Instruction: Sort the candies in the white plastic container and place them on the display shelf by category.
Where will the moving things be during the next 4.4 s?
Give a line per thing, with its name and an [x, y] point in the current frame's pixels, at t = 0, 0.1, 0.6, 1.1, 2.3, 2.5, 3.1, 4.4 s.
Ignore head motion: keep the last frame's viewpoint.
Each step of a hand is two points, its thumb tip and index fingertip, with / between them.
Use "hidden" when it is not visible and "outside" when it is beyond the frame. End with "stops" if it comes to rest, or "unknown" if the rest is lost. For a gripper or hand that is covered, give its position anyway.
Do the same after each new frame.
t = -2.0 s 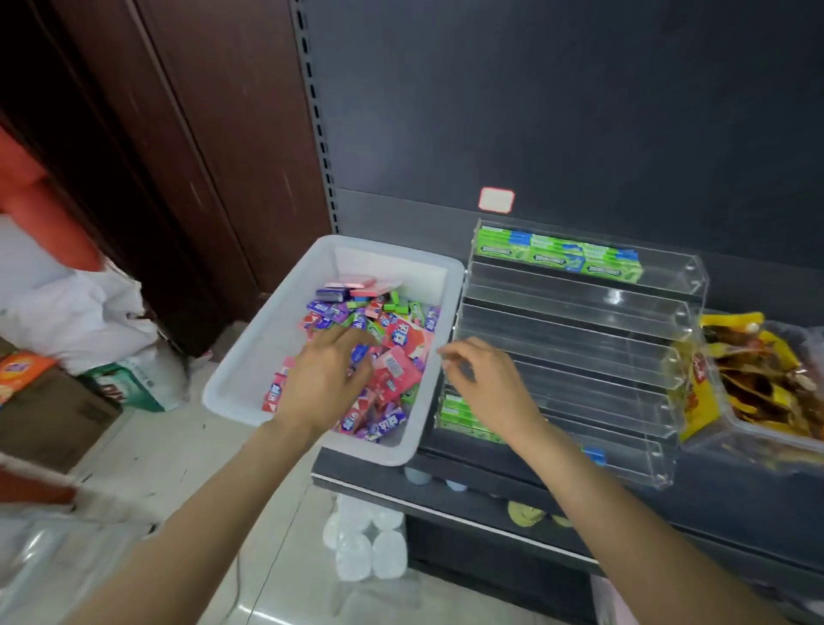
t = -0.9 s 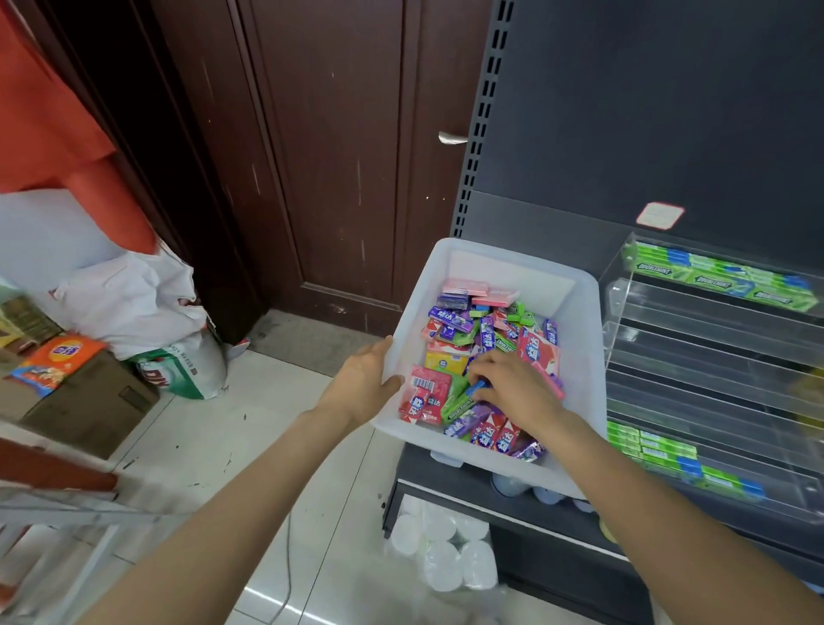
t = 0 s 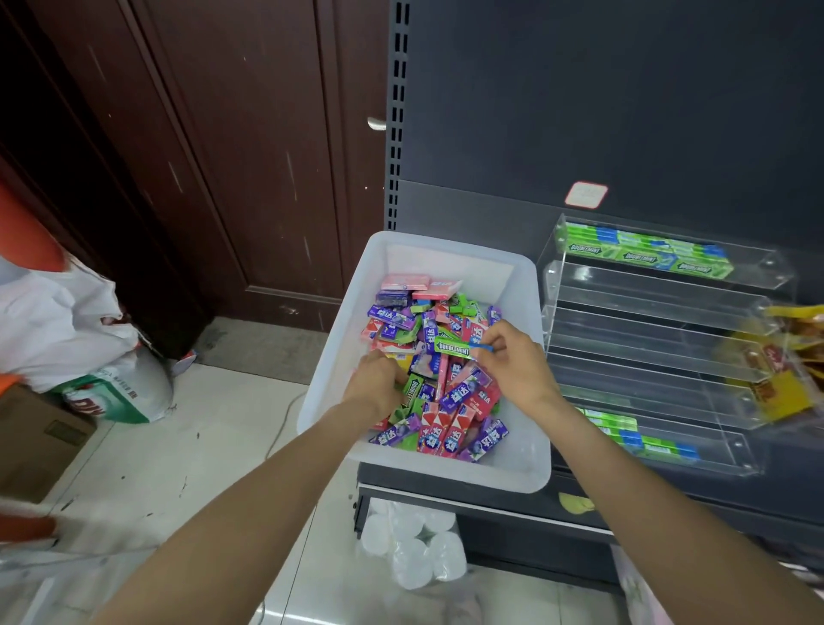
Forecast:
green Doublemint gum pack with blue end: [458, 347] [457, 349] [470, 364] [509, 352] [671, 441] stops
green Doublemint gum pack: [411, 390] [411, 390] [417, 390] [457, 342] [667, 405] [664, 410] [700, 419] [666, 430]
left hand: [406, 391]/[404, 379] [410, 394]/[401, 379] [414, 403]/[408, 380] [453, 350]/[451, 330] [656, 411]/[663, 392] [656, 416]/[660, 398] [699, 427]/[696, 415] [635, 459]/[649, 422]
right hand: [472, 347]/[479, 345] [471, 349]/[479, 347] [487, 367]/[494, 363] [530, 357]/[541, 357] [698, 440]/[682, 433] [694, 436]/[674, 428] [711, 424]/[701, 413] [695, 445]/[685, 425]

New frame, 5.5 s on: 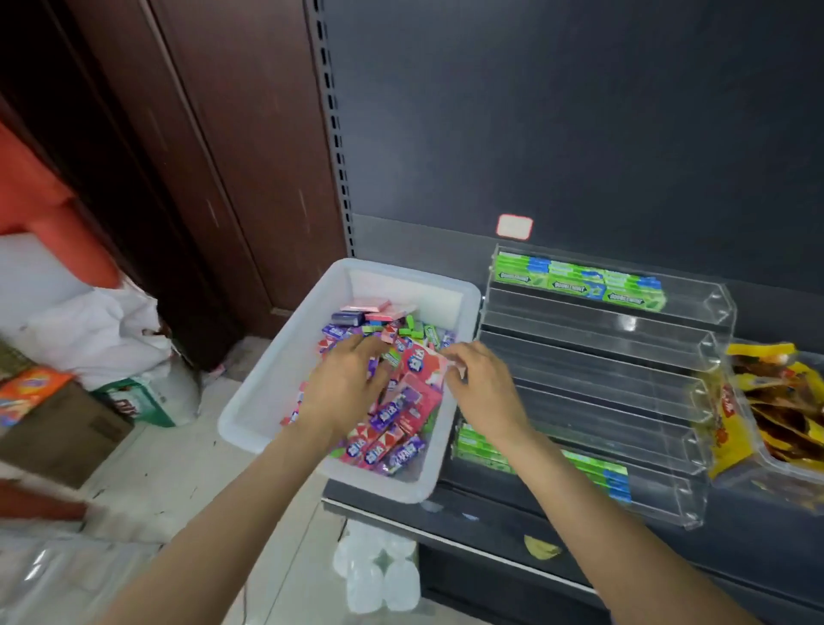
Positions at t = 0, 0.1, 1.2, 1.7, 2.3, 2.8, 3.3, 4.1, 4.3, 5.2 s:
purple Extra gum pack: hidden hidden [402, 322] [514, 298] [516, 304] [516, 305] [509, 308] stops
purple Extra gum pack: hidden hidden [374, 326] [458, 289] [461, 278] [466, 282] [523, 293] [512, 309] [506, 301] [521, 306]
left hand: [383, 361]/[385, 346] [346, 351]/[348, 336] [362, 325]/[361, 314] [455, 286]/[464, 276] [462, 273]/[468, 263] [469, 277]/[472, 266] [479, 286]/[476, 258] [493, 292]/[495, 261] [452, 287]/[457, 261] [303, 329]/[305, 299]
right hand: [450, 365]/[440, 350] [414, 351]/[409, 334] [394, 336]/[401, 322] [526, 298]/[521, 288] [529, 305]/[537, 294] [533, 306]/[540, 301] [540, 294]/[541, 281] [525, 309]/[530, 298] [506, 295]/[510, 284] [343, 349]/[341, 330]

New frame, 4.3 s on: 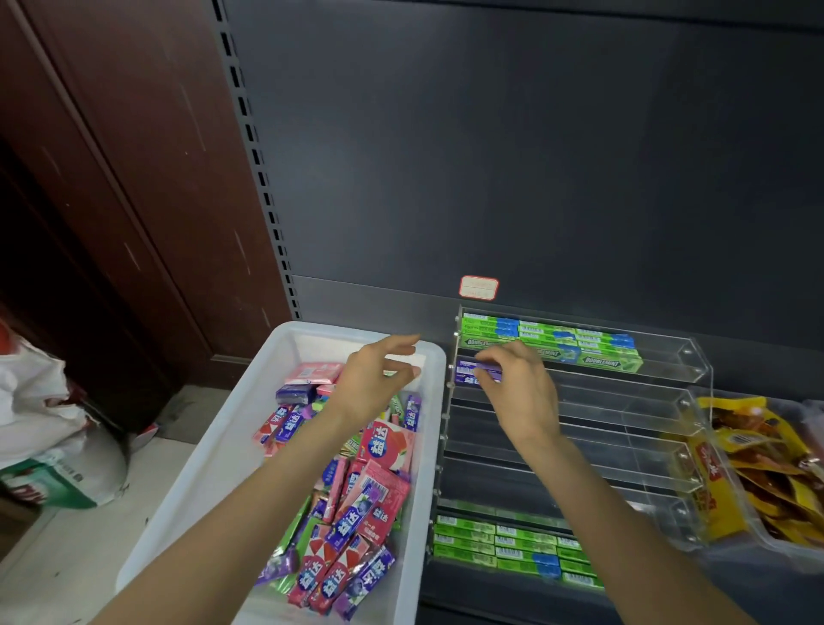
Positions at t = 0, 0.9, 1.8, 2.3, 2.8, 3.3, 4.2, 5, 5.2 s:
purple Extra gum pack: hidden [284, 429] [395, 406] [407, 397] [518, 380] [468, 378] [483, 371] stops
green Doublemint gum pack: hidden hidden [346, 439] [339, 400] [429, 369] [409, 363] [461, 394] [470, 484] [470, 488]
left hand: [414, 364]/[418, 331] [238, 420]/[240, 378] [333, 435]/[348, 418] [330, 400]/[329, 388] [427, 372]/[428, 357] [403, 360]/[405, 346] [452, 398]/[456, 379] [430, 477]/[436, 426] [430, 477]/[437, 425]
right hand: [476, 366]/[478, 352] [290, 434]/[287, 409] [409, 400]/[407, 397] [427, 385]/[417, 364] [525, 373]/[520, 356] [471, 372]/[461, 362] [482, 391]/[472, 381] [488, 484]/[476, 473] [485, 488]/[474, 478]

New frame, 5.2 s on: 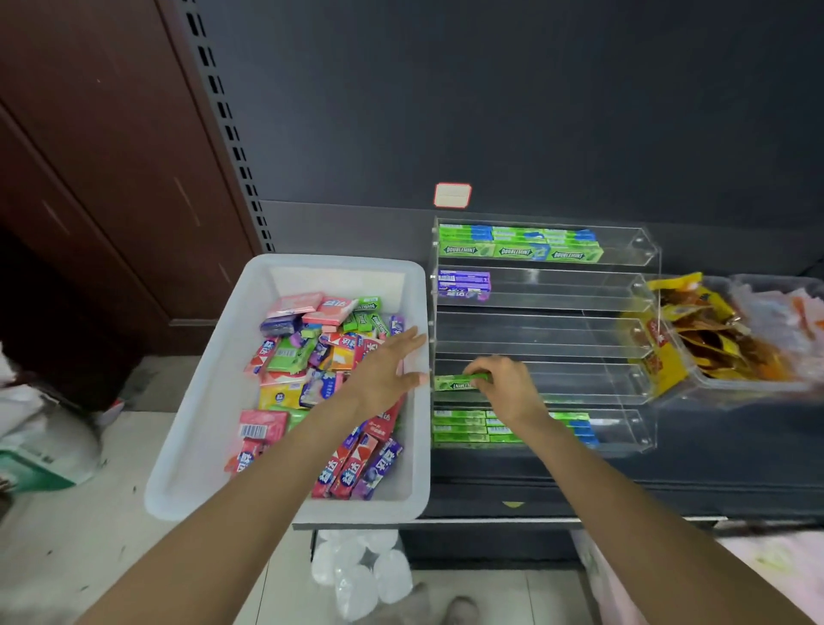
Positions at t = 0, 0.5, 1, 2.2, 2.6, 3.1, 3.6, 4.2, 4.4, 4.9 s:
green Doublemint gum pack with blue end: hidden hidden hidden [351, 317] [369, 293] [380, 289] [387, 286] [462, 311] [497, 334] [476, 378]
green Doublemint gum pack: hidden hidden hidden hidden hidden [358, 301] [355, 299] [417, 318] [456, 331] [446, 358]
left hand: [425, 373]/[424, 329] [425, 372]/[424, 329] [424, 372]/[424, 331] [312, 338]/[322, 298] [332, 325]/[348, 298] [337, 319]/[340, 307] [343, 294]/[344, 288] [397, 305]/[405, 308] [435, 316]/[441, 319] [422, 345]/[428, 348]
right hand: [473, 379]/[462, 373] [460, 389]/[453, 381] [455, 395]/[445, 382] [348, 329]/[353, 327] [387, 292]/[381, 291] [394, 288]/[389, 279] [403, 287]/[395, 278] [473, 312]/[474, 302] [507, 338]/[500, 325] [497, 373]/[474, 365]

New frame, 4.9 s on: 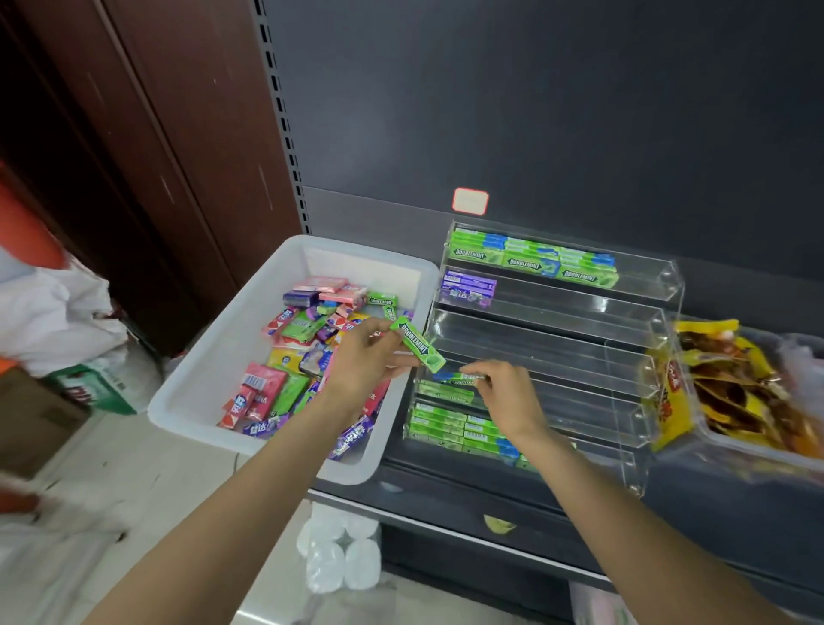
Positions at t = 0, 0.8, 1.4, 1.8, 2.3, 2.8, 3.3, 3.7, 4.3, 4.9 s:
green Doublemint gum pack: [418, 344] [442, 347] [446, 375] [439, 374] [443, 374] stops
purple Extra gum pack: hidden hidden hidden hidden hidden hidden [299, 304] [297, 294] [406, 285] [507, 292]
pink-red Extra gum pack: hidden hidden hidden hidden [383, 345] [383, 345] [373, 341] [372, 330] [478, 297] [525, 304]
left hand: [399, 328]/[405, 333] [430, 332]/[437, 332] [416, 371]/[409, 328] [416, 371]/[408, 326] [300, 326]/[304, 306] [310, 315]/[315, 302] [288, 299]/[298, 296] [267, 281]/[277, 277] [381, 253]/[398, 250] [508, 276]/[508, 259]
right hand: [480, 378]/[460, 366] [457, 355]/[445, 343] [472, 376]/[457, 359] [451, 374]/[444, 361] [362, 309]/[356, 292] [345, 333]/[357, 305] [339, 325]/[347, 309] [340, 316]/[343, 305] [431, 289]/[442, 283] [510, 302]/[520, 291]

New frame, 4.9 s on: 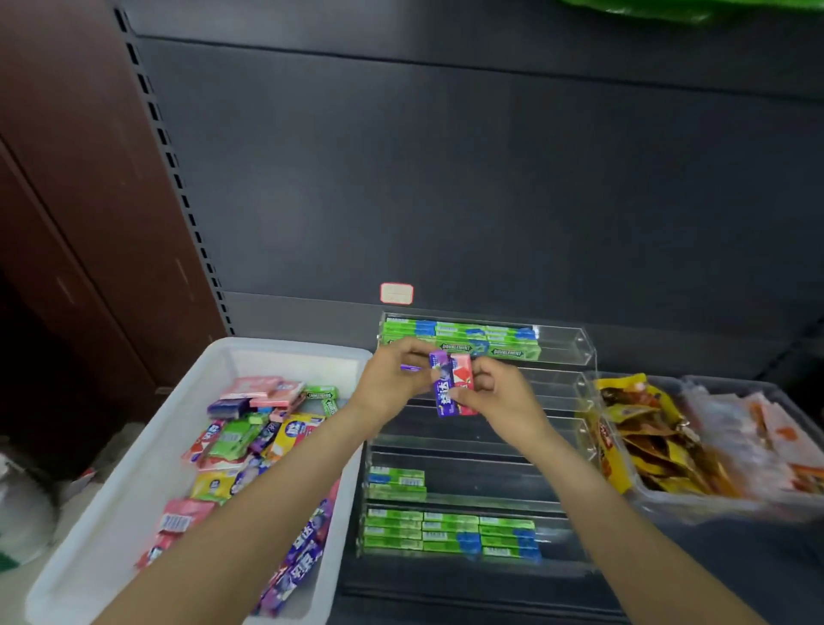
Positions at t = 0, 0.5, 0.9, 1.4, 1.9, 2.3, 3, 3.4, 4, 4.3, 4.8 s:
purple Extra gum pack: [443, 383] [423, 358] [422, 374] [415, 367] [406, 367] stops
pink-red Extra gum pack: [463, 383] [482, 376] [469, 380] [455, 387] [423, 406] [402, 432] [379, 440] stops
pink-red Extra gum pack: [205, 441] [205, 441] [205, 441] [205, 441] [205, 441] [205, 441] [205, 441] [205, 441] [200, 450] [220, 434] [289, 447]
left hand: [441, 370]/[439, 353] [419, 358]/[436, 341] [412, 382]/[423, 369] [396, 377]/[412, 361] [361, 418]/[380, 357] [359, 417]/[378, 361] [334, 413]/[352, 385] [158, 442]/[160, 403] [143, 452]/[148, 411] [151, 448]/[156, 413] [225, 473]/[239, 454]
right hand: [447, 394]/[455, 383] [467, 383]/[476, 376] [454, 387]/[460, 378] [447, 390]/[441, 381] [423, 409]/[429, 392] [406, 428]/[394, 419] [376, 428]/[368, 408] [230, 448]/[224, 415] [186, 457]/[191, 431] [219, 424]/[221, 431] [292, 449]/[276, 440]

